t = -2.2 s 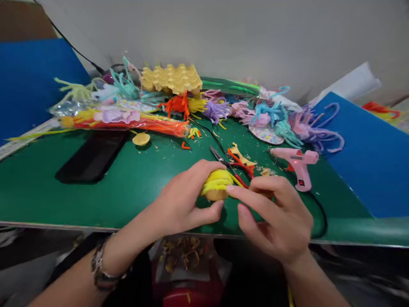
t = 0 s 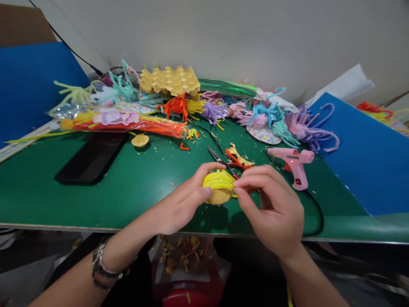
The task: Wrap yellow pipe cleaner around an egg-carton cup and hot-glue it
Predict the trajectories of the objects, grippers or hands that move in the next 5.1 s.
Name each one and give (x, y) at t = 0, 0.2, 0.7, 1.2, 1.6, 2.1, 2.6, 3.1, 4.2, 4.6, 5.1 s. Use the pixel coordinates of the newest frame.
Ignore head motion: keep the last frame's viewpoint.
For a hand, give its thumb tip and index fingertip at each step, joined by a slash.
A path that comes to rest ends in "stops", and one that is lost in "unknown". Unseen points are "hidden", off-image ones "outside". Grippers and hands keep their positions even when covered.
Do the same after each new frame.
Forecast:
egg-carton cup wrapped in yellow: (218, 188) (218, 189) (218, 191) (217, 188) (219, 189) (219, 192) (216, 200) (216, 203) (213, 197) stops
long yellow pipe cleaner: (233, 185) (231, 186) (235, 187) (232, 183) (232, 185) (231, 188) (226, 193) (222, 196) (226, 189) (224, 187) (229, 186)
left hand: (214, 186)/(225, 169) (211, 186)/(224, 171) (208, 185)/(225, 172) (209, 184)/(226, 166) (211, 198)/(231, 163) (201, 183)/(240, 177) (213, 197)/(225, 186) (210, 208)/(222, 190) (205, 199)/(223, 175) (205, 199)/(222, 173) (206, 197)/(225, 176)
right hand: (237, 187)/(233, 189) (237, 188)/(233, 192) (243, 189)/(236, 189) (246, 185)/(232, 188) (244, 185)/(232, 190) (243, 188)/(232, 193) (237, 191)/(225, 197) (235, 193)/(223, 200) (239, 189)/(227, 194) (236, 187)/(223, 191) (239, 186)/(230, 189)

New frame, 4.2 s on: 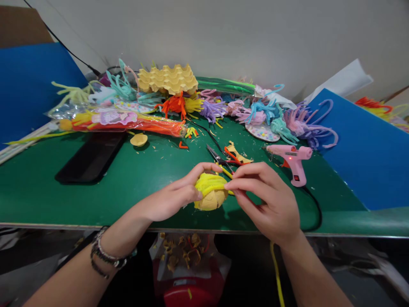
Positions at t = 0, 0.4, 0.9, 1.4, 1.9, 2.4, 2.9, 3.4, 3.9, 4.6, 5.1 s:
egg-carton cup wrapped in yellow: (211, 194) (210, 192) (211, 192) (210, 190) (213, 192) (212, 192) (208, 189) (207, 190) (217, 184) (212, 198) (212, 201)
long yellow pipe cleaner: (224, 186) (222, 184) (226, 182) (224, 182) (226, 183) (231, 182) (231, 182) (227, 182) (235, 175) (226, 186) (224, 191)
left hand: (203, 196)/(221, 172) (202, 196)/(220, 170) (204, 194)/(222, 173) (201, 195)/(220, 169) (218, 216)/(227, 178) (214, 200)/(229, 178) (207, 191)/(229, 170) (208, 195)/(230, 165) (206, 178)/(232, 179) (210, 190)/(226, 181) (213, 203)/(226, 189)
right hand: (236, 186)/(225, 190) (233, 184)/(221, 188) (236, 183)/(227, 186) (232, 183)/(226, 188) (233, 183)/(227, 187) (238, 183)/(233, 183) (237, 184)/(232, 185) (234, 185)/(226, 189) (242, 177)/(236, 180) (236, 183)/(228, 188) (233, 187)/(225, 193)

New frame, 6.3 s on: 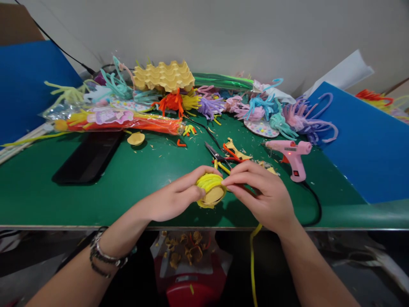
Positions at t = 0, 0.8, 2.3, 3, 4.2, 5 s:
egg-carton cup wrapped in yellow: (210, 191) (209, 187) (213, 197) (214, 200) (210, 188) (210, 191)
long yellow pipe cleaner: (221, 182) (226, 181) (223, 187) (219, 193) (222, 182) (222, 185)
left hand: (204, 192)/(219, 179) (205, 186)/(218, 176) (215, 182)/(226, 175) (210, 198)/(226, 187) (206, 187)/(221, 169) (202, 196)/(221, 176)
right hand: (227, 183)/(221, 186) (231, 182)/(229, 184) (226, 184)/(223, 189) (221, 193)/(217, 196) (229, 182)/(222, 186) (229, 184)/(223, 188)

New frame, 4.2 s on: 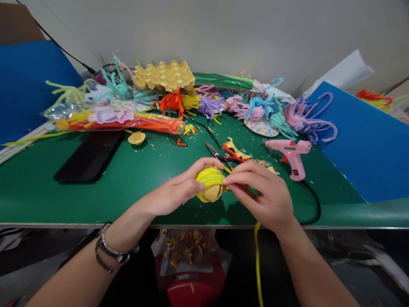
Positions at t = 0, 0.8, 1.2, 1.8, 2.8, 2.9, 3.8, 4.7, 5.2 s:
egg-carton cup wrapped in yellow: (210, 186) (210, 189) (211, 189) (214, 190) (216, 182) (216, 182) (217, 181) (229, 168) (230, 169)
long yellow pipe cleaner: (222, 181) (222, 183) (224, 182) (226, 175) (238, 176) (238, 177) (238, 177) (251, 215) (253, 221)
left hand: (206, 186)/(221, 168) (202, 194)/(221, 174) (205, 190)/(222, 173) (219, 199)/(223, 170) (210, 180)/(230, 174) (210, 180)/(231, 175) (207, 170)/(228, 174) (81, 159)/(70, 143) (87, 161)/(72, 143)
right hand: (229, 181)/(222, 184) (229, 183)/(223, 186) (229, 181)/(224, 186) (233, 176)/(226, 179) (222, 198)/(219, 168) (221, 197)/(218, 168) (208, 200)/(211, 163) (223, 180)/(226, 156) (223, 180)/(227, 156)

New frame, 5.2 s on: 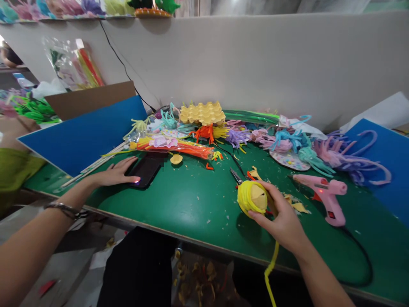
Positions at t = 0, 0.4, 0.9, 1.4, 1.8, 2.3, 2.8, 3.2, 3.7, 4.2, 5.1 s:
egg-carton cup wrapped in yellow: (253, 198) (253, 198) (250, 197) (250, 198) (245, 201) (235, 205) (233, 201) (236, 203) (249, 196) (268, 184) (248, 195)
long yellow pipe cleaner: (275, 253) (275, 256) (275, 255) (273, 252) (270, 256) (263, 260) (259, 261) (258, 261) (264, 252) (272, 245) (266, 257)
left hand: (144, 173)/(135, 159) (141, 168)/(136, 159) (177, 176)/(172, 183) (222, 173)/(217, 186) (222, 178)/(218, 187) (223, 189)/(236, 179) (239, 216)/(239, 186) (225, 183)/(225, 208) (213, 175)/(200, 184) (177, 153)/(171, 166) (205, 161)/(213, 183)
right hand: (246, 207)/(250, 185) (245, 209)/(249, 185) (244, 207)/(248, 185) (243, 207)/(248, 186) (238, 211)/(241, 189) (230, 213)/(232, 191) (230, 209)/(232, 189) (235, 210)/(236, 189) (240, 205)/(249, 184) (258, 190)/(274, 177) (241, 203)/(251, 183)

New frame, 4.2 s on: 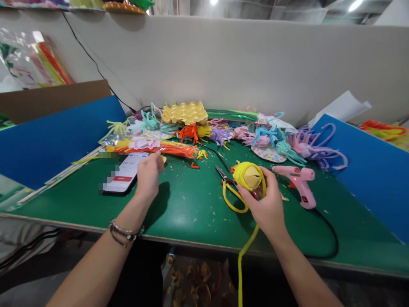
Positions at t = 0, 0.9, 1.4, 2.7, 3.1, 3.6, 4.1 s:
egg-carton cup wrapped in yellow: (249, 177) (230, 189) (228, 190) (209, 189) stops
long yellow pipe cleaner: (254, 234) (249, 246) (247, 245) (235, 195) (241, 189) (244, 181) (244, 180)
left hand: (158, 153)/(151, 167) (185, 159)/(196, 181) (190, 162)/(213, 165) (212, 194)/(213, 176) (211, 195)/(217, 173) (210, 192)/(211, 177) (209, 191)/(206, 180)
right hand: (240, 183)/(254, 169) (225, 198)/(232, 177) (224, 200)/(231, 178) (235, 196)/(228, 192) (238, 191)/(234, 191) (255, 180)/(255, 182) (256, 178)/(256, 180)

